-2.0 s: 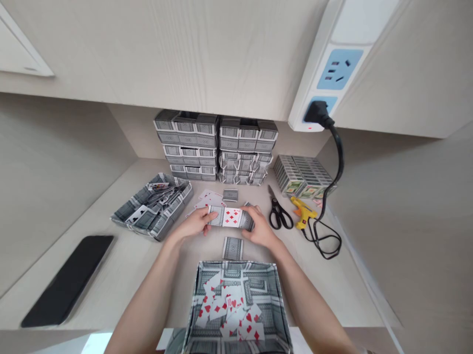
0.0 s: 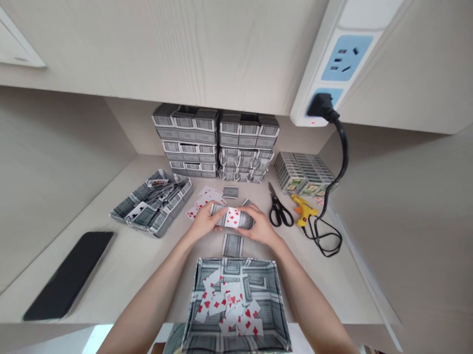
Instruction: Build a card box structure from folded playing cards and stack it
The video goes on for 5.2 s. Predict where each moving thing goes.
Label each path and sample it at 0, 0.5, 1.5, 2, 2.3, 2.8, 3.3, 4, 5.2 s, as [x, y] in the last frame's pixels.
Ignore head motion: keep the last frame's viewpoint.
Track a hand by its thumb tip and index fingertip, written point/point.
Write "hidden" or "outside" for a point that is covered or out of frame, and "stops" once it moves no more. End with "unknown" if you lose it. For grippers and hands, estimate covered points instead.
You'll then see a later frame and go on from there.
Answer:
folded playing-card strip: [233, 217] [231, 219] [233, 218] [228, 205] [231, 213] [238, 207] [241, 202] [230, 214] [208, 205]
red-suit playing card: hidden hidden [206, 201] [206, 201] [206, 201] [213, 204] [215, 206] [241, 216] [235, 220]
left hand: [228, 211]/[223, 211] [228, 213]/[222, 212] [230, 212]/[228, 212] [221, 204]/[215, 200] [227, 211]/[225, 208] [218, 216]/[213, 198] [223, 211]/[219, 195] [238, 223]/[232, 203] [212, 198]/[220, 201]
right hand: [238, 230]/[235, 210] [232, 232]/[235, 212] [230, 231]/[236, 204] [244, 211]/[248, 197] [238, 215]/[241, 208] [248, 208]/[250, 206] [253, 203]/[245, 205] [241, 209]/[235, 209] [235, 218]/[231, 216]

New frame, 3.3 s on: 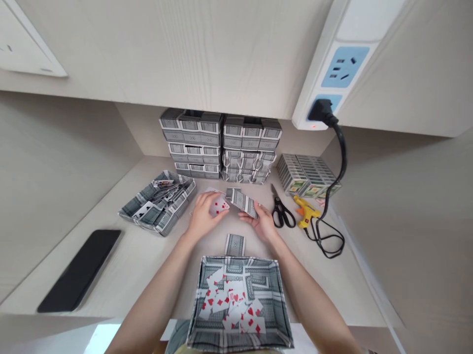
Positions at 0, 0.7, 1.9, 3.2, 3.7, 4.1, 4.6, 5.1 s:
folded playing-card strip: [244, 203] [233, 214] [212, 205] [218, 209] [219, 210] [219, 210] [220, 206] [226, 210]
red-suit playing card: [220, 206] [244, 215] [239, 220] [241, 223] [240, 218] [241, 218] [242, 208] [247, 208]
left hand: [227, 211]/[223, 195] [241, 223]/[236, 203] [216, 198]/[223, 201] [222, 202]/[225, 209] [220, 203]/[222, 203] [221, 203]/[225, 205] [229, 206]/[230, 212] [234, 210]/[234, 229]
right hand: [256, 203]/[248, 205] [244, 209]/[238, 209] [238, 218]/[234, 216] [238, 225]/[238, 222] [241, 221]/[240, 220] [242, 221]/[241, 220] [242, 214]/[241, 214] [243, 211]/[245, 209]

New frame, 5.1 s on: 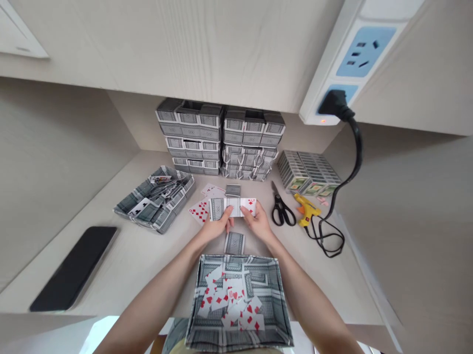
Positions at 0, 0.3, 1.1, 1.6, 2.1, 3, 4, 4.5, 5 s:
folded playing-card strip: [225, 207] [226, 208] [230, 207] [231, 211] [229, 211] [235, 215] [238, 203] [240, 201] [243, 198]
red-suit playing card: [248, 206] [249, 207] [254, 200] [251, 205] [241, 207] [245, 212] [250, 204] [251, 203] [255, 201]
ten of diamonds card: [200, 211] [200, 211] [200, 211] [200, 211] [200, 211] [200, 211] [210, 217] [209, 220] [207, 223]
left hand: [234, 208]/[233, 227] [234, 209]/[234, 227] [217, 201]/[230, 194] [233, 210]/[231, 211] [234, 209]/[232, 211] [240, 214]/[236, 217] [211, 203]/[208, 190] [222, 215]/[209, 195] [216, 199]/[210, 201]
right hand: [243, 209]/[245, 207] [244, 208]/[246, 207] [251, 205]/[256, 209] [249, 207]/[245, 207] [238, 217]/[243, 197] [250, 205]/[251, 220] [251, 203]/[252, 209] [252, 202]/[252, 207] [255, 200]/[255, 200]

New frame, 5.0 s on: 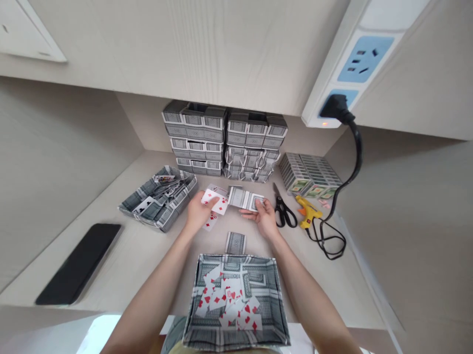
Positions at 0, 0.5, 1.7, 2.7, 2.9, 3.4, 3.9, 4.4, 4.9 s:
folded playing-card strip: [245, 199] [245, 200] [242, 207] [243, 207] stops
red-suit playing card: [215, 202] [214, 198] [219, 207] [222, 204] [221, 205] [223, 202] [230, 209] stops
left hand: [218, 199]/[212, 201] [220, 199]/[210, 195] [223, 201]/[221, 210] [225, 201]/[227, 203] [230, 206]/[228, 205] [220, 196]/[228, 200] [232, 211]/[237, 205] [232, 206]/[238, 211] [232, 207]/[235, 213]
right hand: [257, 201]/[257, 201] [253, 203]/[257, 201] [250, 207]/[249, 206] [246, 210]/[244, 209] [245, 210]/[243, 210] [247, 208]/[244, 208] [243, 211]/[243, 211] stops

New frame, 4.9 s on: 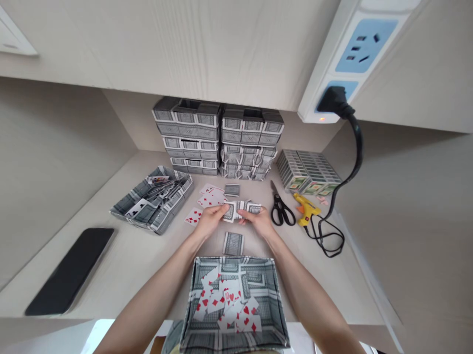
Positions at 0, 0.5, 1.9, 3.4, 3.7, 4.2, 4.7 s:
folded playing-card strip: [242, 209] [241, 209] [242, 209] [245, 204] [255, 198] stops
red-suit playing card: [253, 208] [253, 208] [254, 209] [257, 205] [265, 201] stops
red-suit playing card: [229, 210] [229, 209] [229, 209] [234, 203] [246, 194] stops
folded gray-backed card: [234, 244] [234, 244] [234, 244] [234, 244] [234, 243] [213, 204] [217, 205]
left hand: [229, 207]/[232, 213] [230, 204]/[229, 215] [231, 207]/[228, 213] [233, 213]/[230, 213] [236, 253]/[240, 229] [221, 211]/[215, 198] [240, 261]/[253, 256]
right hand: [239, 212]/[240, 214] [240, 212]/[240, 212] [240, 212]/[241, 213] [245, 206]/[246, 207] [254, 201]/[256, 199] stops

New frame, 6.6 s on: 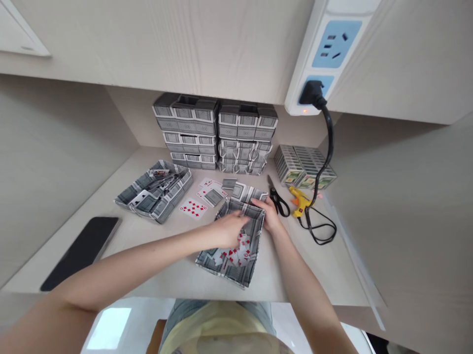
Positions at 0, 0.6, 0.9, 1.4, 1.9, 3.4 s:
small bunch of card scraps: hidden [237, 238] [239, 241] [238, 252] [236, 255] [194, 201]

